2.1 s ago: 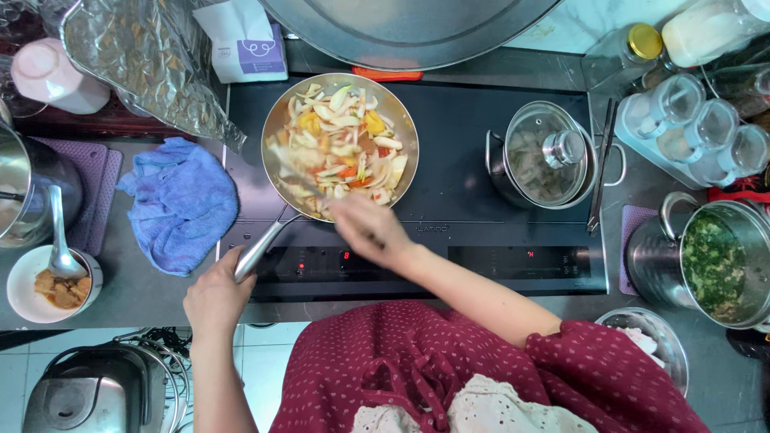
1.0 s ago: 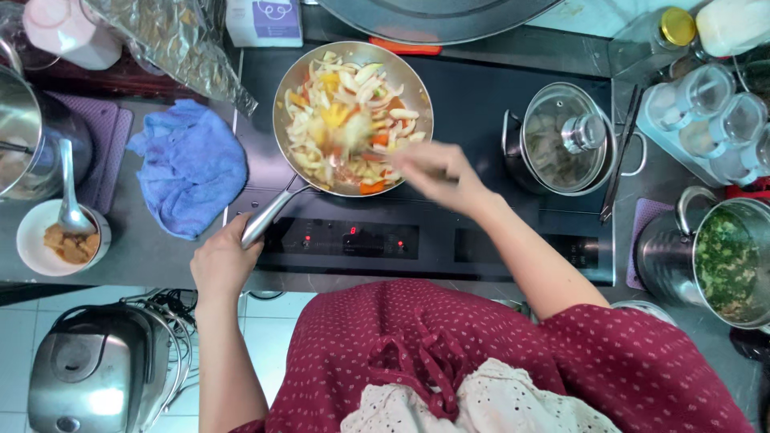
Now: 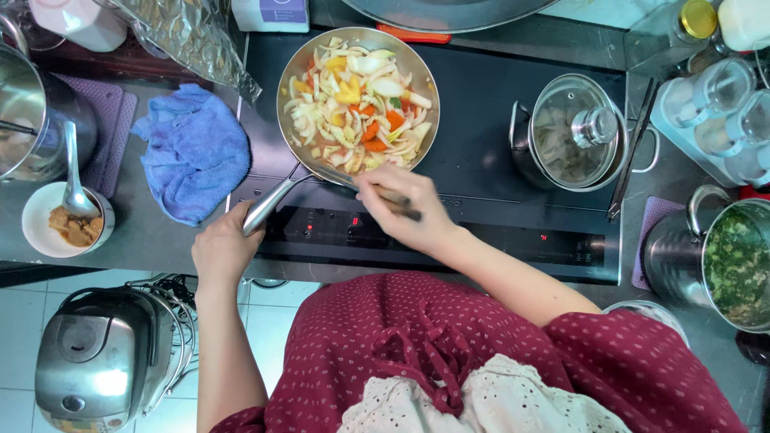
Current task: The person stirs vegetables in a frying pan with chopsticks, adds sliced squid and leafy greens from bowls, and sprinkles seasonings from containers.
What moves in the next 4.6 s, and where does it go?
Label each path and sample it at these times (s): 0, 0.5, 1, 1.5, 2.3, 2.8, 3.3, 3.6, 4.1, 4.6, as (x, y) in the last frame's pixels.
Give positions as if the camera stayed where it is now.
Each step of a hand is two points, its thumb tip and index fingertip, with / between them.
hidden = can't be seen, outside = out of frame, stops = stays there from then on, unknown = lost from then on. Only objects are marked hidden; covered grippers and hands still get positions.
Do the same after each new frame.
long metal chopsticks with wooden handles: (365, 191) (344, 177) (366, 135) (389, 125) (459, 118) (446, 122) (439, 122) (446, 115) (454, 127) (445, 122)
right hand: (367, 186)/(360, 181) (348, 177)/(346, 170) (366, 141)/(362, 139) (387, 128)/(380, 117) (465, 107)/(459, 104) (445, 118)/(446, 120) (430, 120)/(441, 123) (442, 109)/(453, 126) (450, 117)/(457, 123) (439, 113)/(439, 125)

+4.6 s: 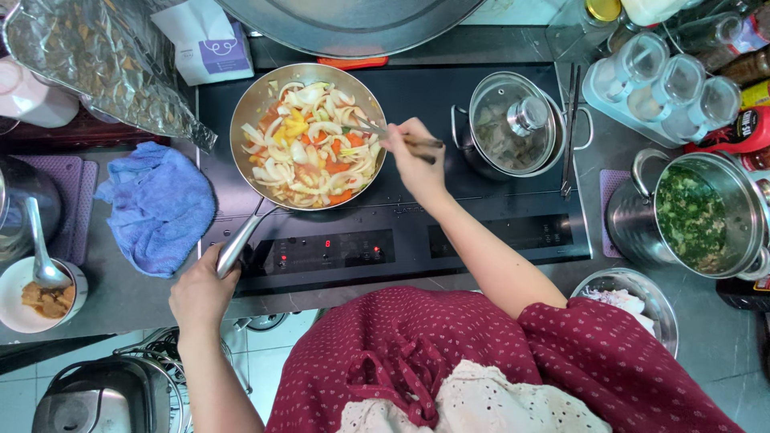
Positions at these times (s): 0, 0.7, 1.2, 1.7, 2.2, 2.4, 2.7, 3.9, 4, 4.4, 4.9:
long metal chopsticks with wooden handles: (396, 137) (392, 136) (392, 139) (384, 134) (374, 119) (346, 124) (369, 127) (346, 131) (352, 128) (364, 138) (371, 158)
left hand: (238, 267)/(224, 245) (239, 268)/(224, 247) (239, 269)/(223, 245) (238, 269)/(224, 244) (239, 271)/(223, 246) (239, 270)/(223, 247) (237, 270)/(222, 247) (235, 270)/(220, 245) (231, 269)/(216, 245) (216, 270)/(200, 244) (223, 279)/(190, 244)
right hand: (388, 130)/(391, 141) (383, 133)/(383, 140) (389, 135)/(391, 138) (378, 129)/(381, 134) (365, 116)/(369, 122) (345, 124)/(347, 123) (359, 126)/(367, 132) (342, 131)/(343, 131) (347, 126)/(347, 125) (356, 137)/(358, 135) (355, 162)/(354, 161)

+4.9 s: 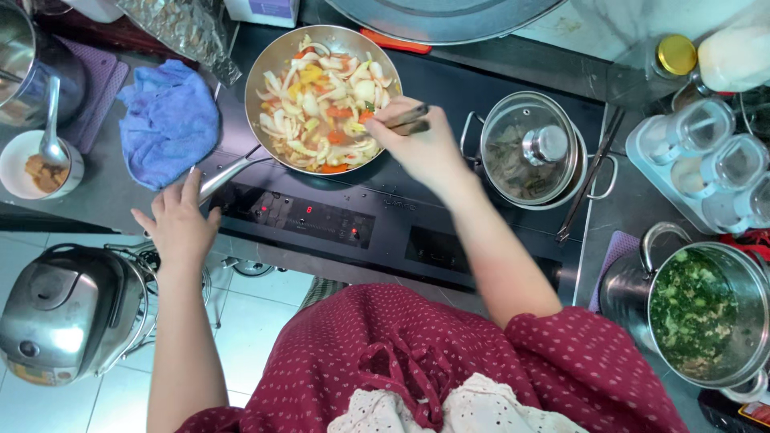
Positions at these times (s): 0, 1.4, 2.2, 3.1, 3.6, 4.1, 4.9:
long metal chopsticks with wooden handles: (392, 123) (406, 111) (412, 122) (407, 135) (418, 138) (419, 149) (398, 155)
right hand: (375, 123)/(374, 122) (395, 104)/(395, 108) (405, 111)/(403, 116) (397, 135)/(402, 134) (413, 126)/(412, 128) (408, 138)/(408, 138) (385, 156)/(384, 152)

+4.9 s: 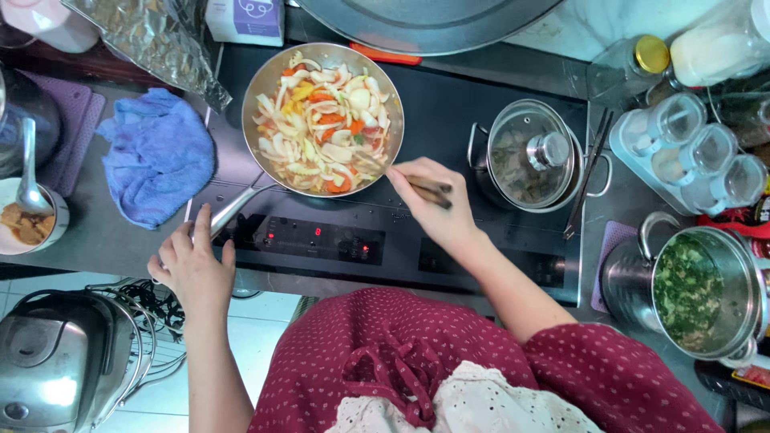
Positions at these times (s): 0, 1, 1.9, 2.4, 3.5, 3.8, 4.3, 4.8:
long metal chopsticks with wooden handles: (403, 179) (368, 145) (360, 65) (339, 197) (368, 192) (406, 123) (373, 161) (402, 146)
right hand: (390, 181)/(388, 177) (364, 142)/(359, 135) (340, 58)/(347, 66) (329, 200)/(324, 196) (369, 205)/(359, 194) (392, 122)/(386, 120) (370, 162)/(367, 154) (395, 143)/(392, 136)

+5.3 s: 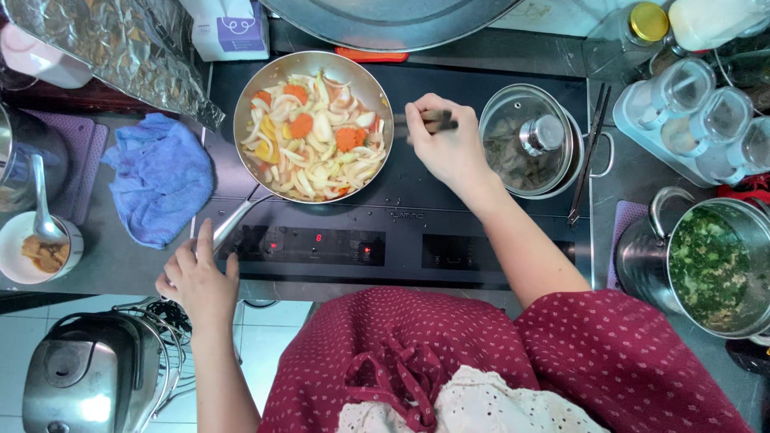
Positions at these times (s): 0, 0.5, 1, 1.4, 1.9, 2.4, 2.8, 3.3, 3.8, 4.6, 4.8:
long metal chopsticks with wooden handles: (415, 123) (399, 142) (355, 151) (398, 149) (375, 170) (416, 199) (526, 279) outside outside (566, 321) (555, 308)
stainless steel bowl: (638, 357) (638, 357) (638, 357) (638, 357) (638, 357) (638, 357) (638, 357) outside outside (358, 117) (351, 119)
sliced squid: hidden hidden hidden hidden hidden (641, 386) (641, 386) (642, 374) (606, 361) (353, 88) (349, 96)
sliced onion, tomato and pineapple mix: (314, 133) (314, 136) (320, 137) (322, 131) (322, 134) (338, 134) (393, 157) stops
left hand: (235, 260)/(208, 224) (234, 259)/(206, 224) (236, 259)/(209, 225) (237, 259)/(209, 224) (234, 262)/(208, 224) (249, 260)/(222, 215) (442, 302)/(458, 277) (587, 347)/(575, 328) (549, 341)/(548, 324) (277, 126)/(255, 68) (276, 114)/(262, 54)
right hand: (407, 114)/(404, 122) (379, 134)/(369, 135) (352, 144)/(347, 141) (405, 138)/(398, 139) (369, 167)/(371, 164) (427, 200)/(419, 195) (566, 309)/(550, 291) outside outside (609, 357)/(593, 337) (594, 343)/(578, 324)

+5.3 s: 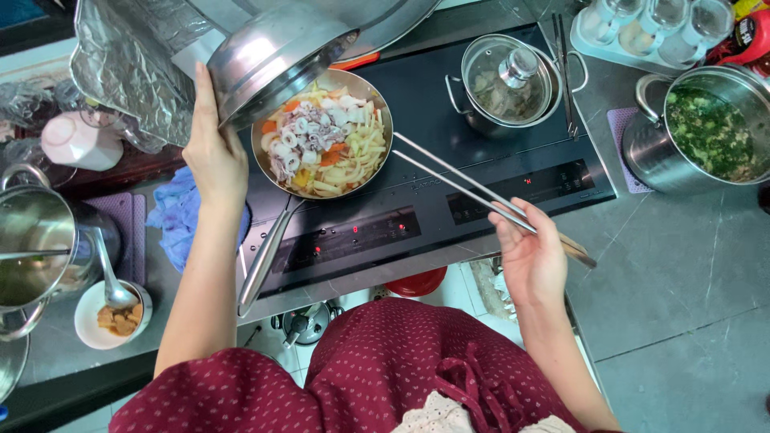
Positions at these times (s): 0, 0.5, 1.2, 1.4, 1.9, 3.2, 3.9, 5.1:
long metal chopsticks with wooden handles: (493, 201) (490, 211) outside outside outside outside (398, 46) outside
stainless steel bowl: (282, 66) (267, 61) outside outside outside hidden hidden hidden
metal mesh colander: outside outside outside outside outside (568, 230) (309, 39) outside
chopped leafy greens: outside outside outside outside outside (537, 215) (308, 77) (340, 96)
left hand: (219, 121)/(198, 72) (246, 134)/(226, 107) (606, 278)/(626, 259) outside outside (451, 265)/(453, 235) (247, 115)/(207, 56) (346, 8)/outside
right hand: (535, 209)/(519, 202) (528, 222)/(512, 213) outside outside outside outside (396, 78)/(416, 10) (433, 6)/outside

